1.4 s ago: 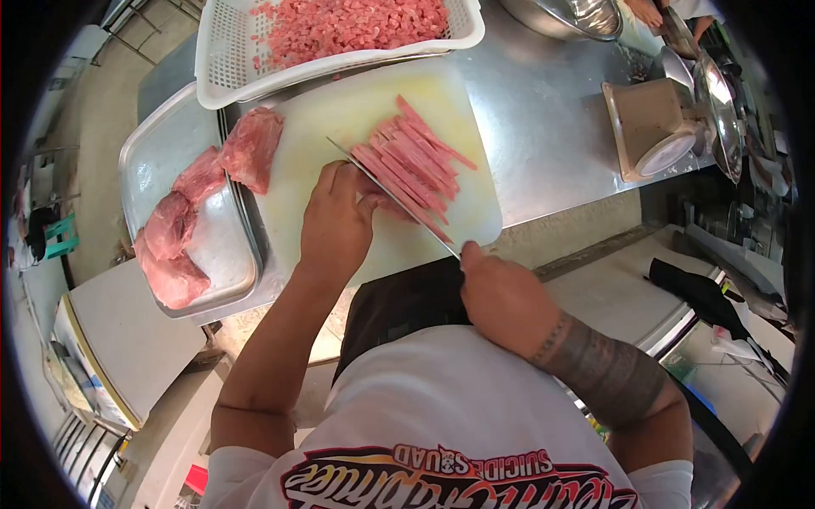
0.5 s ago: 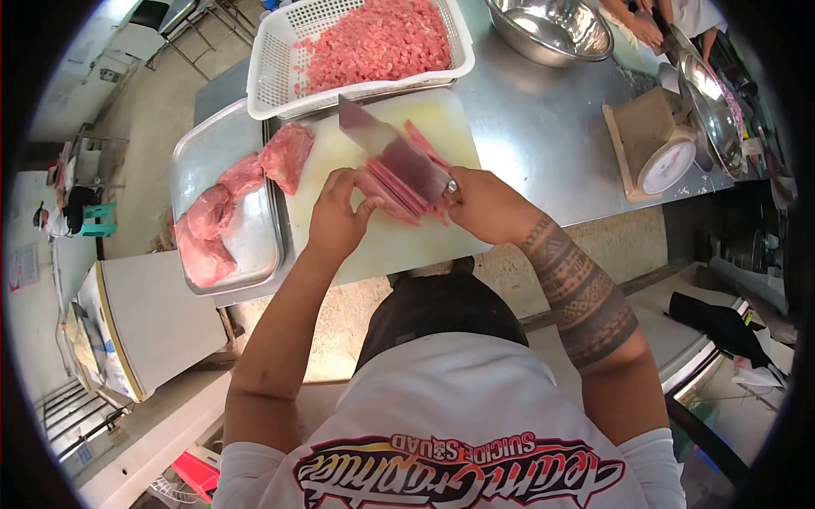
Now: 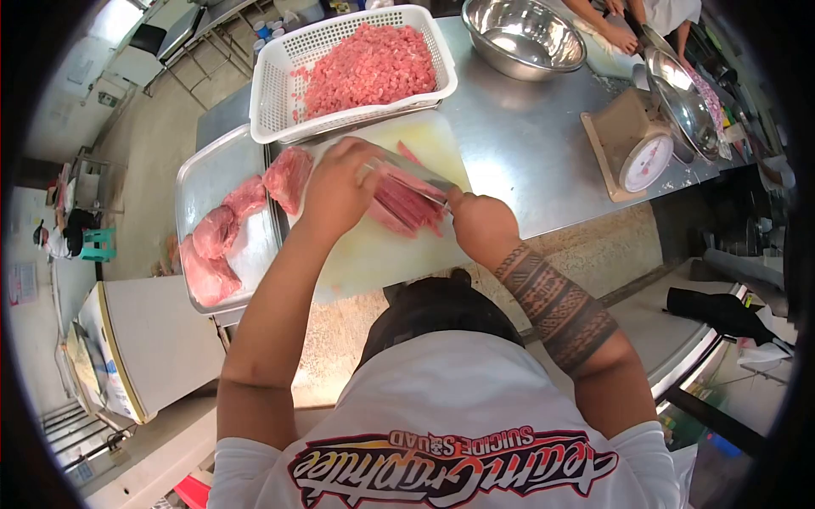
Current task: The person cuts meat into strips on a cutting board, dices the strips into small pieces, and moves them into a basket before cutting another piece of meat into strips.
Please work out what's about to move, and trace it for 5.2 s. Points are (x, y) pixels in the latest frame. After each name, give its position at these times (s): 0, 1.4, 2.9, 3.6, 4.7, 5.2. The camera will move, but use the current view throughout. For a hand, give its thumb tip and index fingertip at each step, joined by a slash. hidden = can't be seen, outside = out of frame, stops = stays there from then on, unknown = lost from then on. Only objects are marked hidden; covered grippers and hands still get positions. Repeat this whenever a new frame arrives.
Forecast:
steel cleaver: (407, 176) (431, 163) (419, 194) (386, 206) (376, 179) (389, 167)
left hand: (381, 172)/(381, 154) (375, 217)/(355, 186) (380, 216)/(360, 192) (378, 215)/(363, 201) (377, 216)/(358, 197) (370, 206)/(348, 193)
right hand: (459, 215)/(460, 205) (460, 240)/(471, 235) (473, 284)/(477, 260) (452, 283)/(451, 271) (432, 218)/(436, 205) (450, 226)/(457, 215)

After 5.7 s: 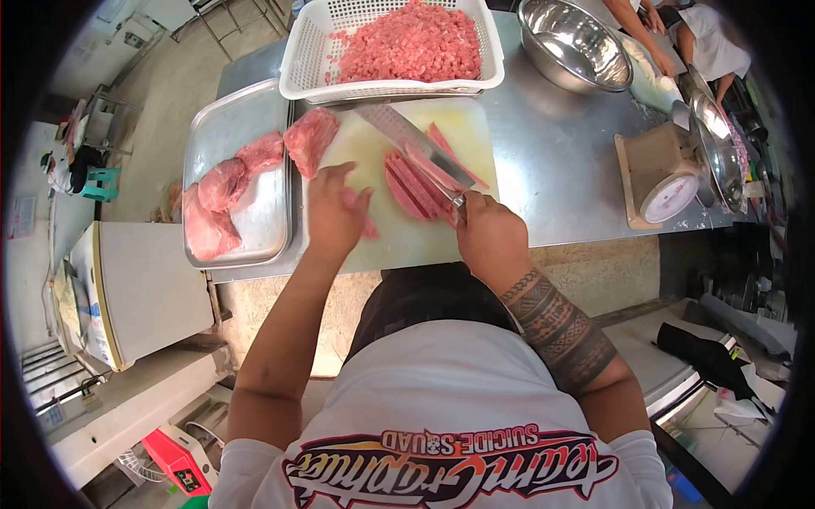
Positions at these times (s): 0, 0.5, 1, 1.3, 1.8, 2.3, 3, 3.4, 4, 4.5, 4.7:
steel cleaver: (414, 150) (393, 180) (420, 201) (424, 215) (383, 174) (411, 145) (400, 195) (399, 194) (391, 197) (381, 173) (400, 161)
bunch of raw meat strips: (423, 178) (443, 179) (431, 173) stops
small slice of raw meat: (358, 214) (348, 200) (348, 200) (348, 200) (348, 200) (366, 221) (379, 206) (389, 205) (388, 211) (380, 205) (385, 212)
left hand: (367, 193)/(354, 163) (430, 154)/(431, 153) (398, 199)/(392, 180) (400, 198)/(392, 185) (394, 201)/(387, 189) (382, 184)/(382, 171) (384, 207)/(377, 199) (383, 198)/(376, 184) (386, 203)/(379, 191) (369, 215)/(370, 192) (372, 214)/(384, 201)
right hand: (466, 216)/(472, 203) (439, 242)/(444, 225) (465, 281)/(474, 262) (463, 289)/(475, 277) (421, 242)/(431, 234) (448, 222)/(461, 212) (437, 260)/(447, 252) (435, 264)/(445, 256) (420, 269)/(433, 264) (413, 247)/(424, 236) (439, 247)/(448, 230)

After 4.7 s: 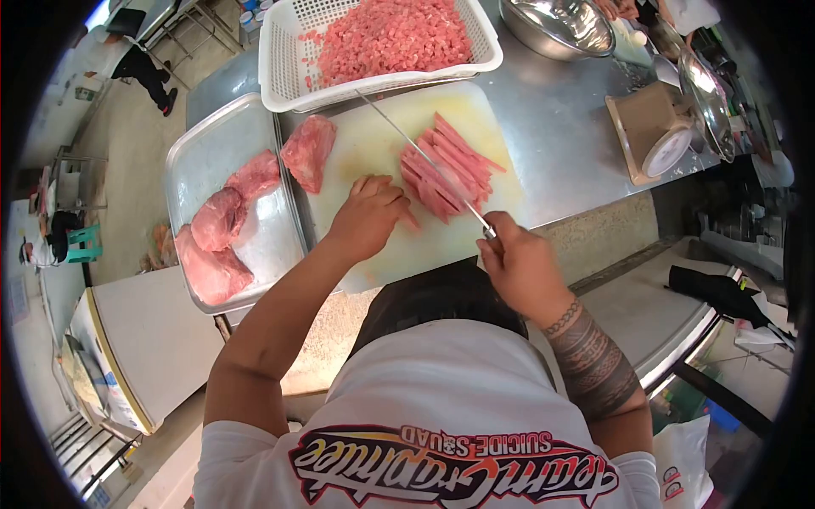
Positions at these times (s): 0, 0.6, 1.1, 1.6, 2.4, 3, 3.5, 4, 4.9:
steel cleaver: (427, 162) (427, 171) (443, 210) (530, 195) (528, 188) (499, 166) (463, 163) (483, 153) (486, 150)
bunch of raw meat strips: (447, 169) (453, 172) (464, 169) (461, 179) (468, 175) (423, 181) (421, 187) (425, 186) (418, 185)
small slice of raw meat: (405, 214) (448, 175) hidden hidden hidden hidden hidden hidden hidden
left hand: (395, 220)/(406, 204) (441, 186)/(452, 169) (446, 146)/(451, 95) (422, 209)/(484, 150) (439, 207)/(473, 147) (443, 219)/(377, 163) (413, 190)/(364, 170) (441, 213)/(416, 153) (453, 163)/(418, 140)
right hand: (485, 245)/(491, 226) (483, 229)/(487, 215) (496, 273)/(503, 253) (526, 265)/(531, 261) (529, 261)/(535, 255) (524, 238)/(531, 226) (506, 226)/(511, 214) (526, 215)/(528, 202) (525, 216)/(524, 192)

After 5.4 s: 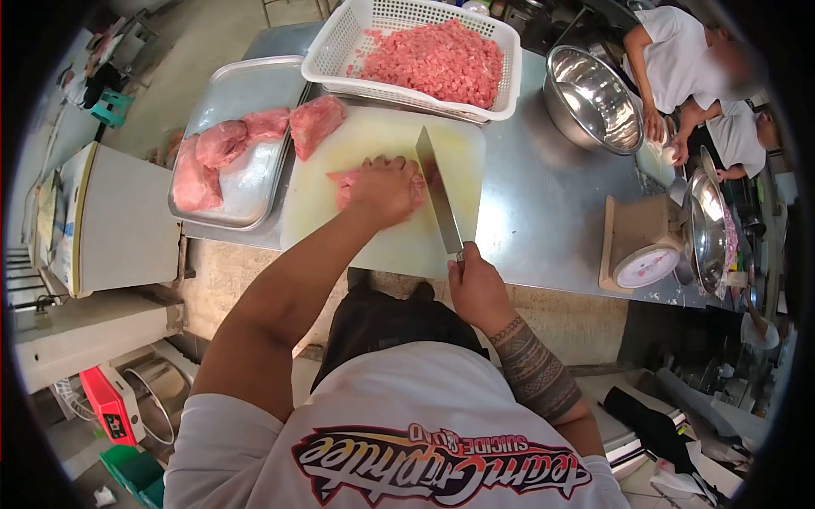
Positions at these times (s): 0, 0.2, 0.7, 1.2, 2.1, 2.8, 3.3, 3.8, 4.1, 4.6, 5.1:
steel cleaver: (439, 193) (441, 204) (437, 190) (435, 182) (416, 183) (402, 158) (419, 197) (406, 168) (408, 188) (409, 190) (394, 167)
left hand: (413, 192)/(406, 172) (413, 199)/(408, 172) (412, 194)/(407, 169) (401, 179)/(400, 164) (401, 184)/(400, 168) (397, 182)/(396, 170) (391, 181)/(394, 166) (390, 180)/(391, 164) (390, 180)/(393, 161) (390, 181)/(388, 165) (395, 181)/(389, 154)
right hand: (453, 265)/(463, 256) (457, 291)/(468, 280) (451, 279)/(462, 275) (443, 259)/(455, 255) (429, 264)/(440, 255) (415, 229)/(424, 219) (436, 285)/(448, 282) (420, 239)/(430, 230) (420, 273)/(431, 263) (422, 283)/(435, 272) (404, 243)/(414, 233)

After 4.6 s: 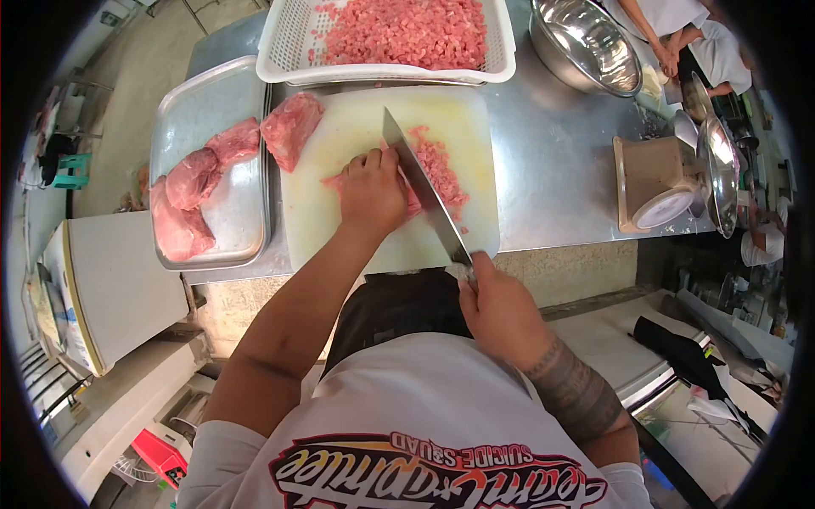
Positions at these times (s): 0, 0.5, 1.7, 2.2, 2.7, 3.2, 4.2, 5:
steel cleaver: (425, 187) (398, 159) (426, 173) (400, 162) (416, 183) (403, 154) (409, 167) (397, 165)
left hand: (394, 173)/(387, 155) (401, 173)/(386, 143) (381, 162)/(365, 140) (378, 165)/(371, 145) (378, 162)/(370, 144) (368, 160)/(356, 143) (368, 167)/(354, 144) (363, 167)/(356, 149)
right hand: (465, 288)/(474, 272) (429, 241)/(436, 227) (468, 243)/(475, 230) (448, 242)/(450, 220) (472, 280)/(477, 254) (446, 222)/(453, 209) (459, 240)/(463, 224) (451, 230)/(452, 207)

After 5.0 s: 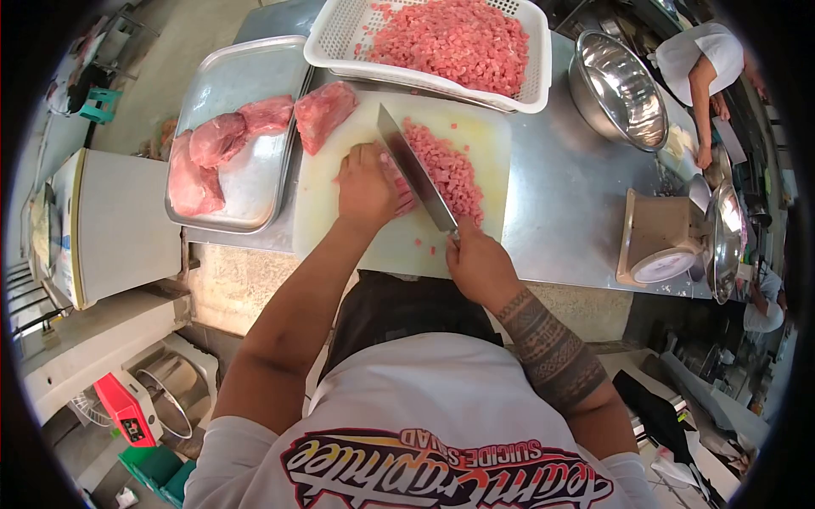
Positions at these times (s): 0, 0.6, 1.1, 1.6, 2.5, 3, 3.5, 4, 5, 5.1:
steel cleaver: (416, 171) (395, 167) (433, 177) (393, 177) (399, 187) (414, 178) (389, 187) (407, 187) (404, 185) (400, 201)
bunch of raw meat strips: (391, 183) (389, 185) (387, 187) (390, 190) (387, 194) (381, 192) (381, 195) (376, 195) stops
left hand: (383, 166)/(380, 148) (383, 172)/(380, 153) (378, 171)/(373, 156) (378, 172)/(376, 157) (374, 175)/(370, 160) (361, 174)/(359, 161) (365, 178)/(364, 162) (359, 182)/(358, 167) stops
right hand: (454, 243)/(459, 222) (434, 240)/(442, 227) (462, 249)/(472, 245) (436, 248)/(445, 235) (452, 265)/(457, 252) (453, 249)/(459, 228) (439, 261)/(446, 247) (451, 262)/(460, 240) (446, 275)/(458, 257) (451, 295)/(463, 277)

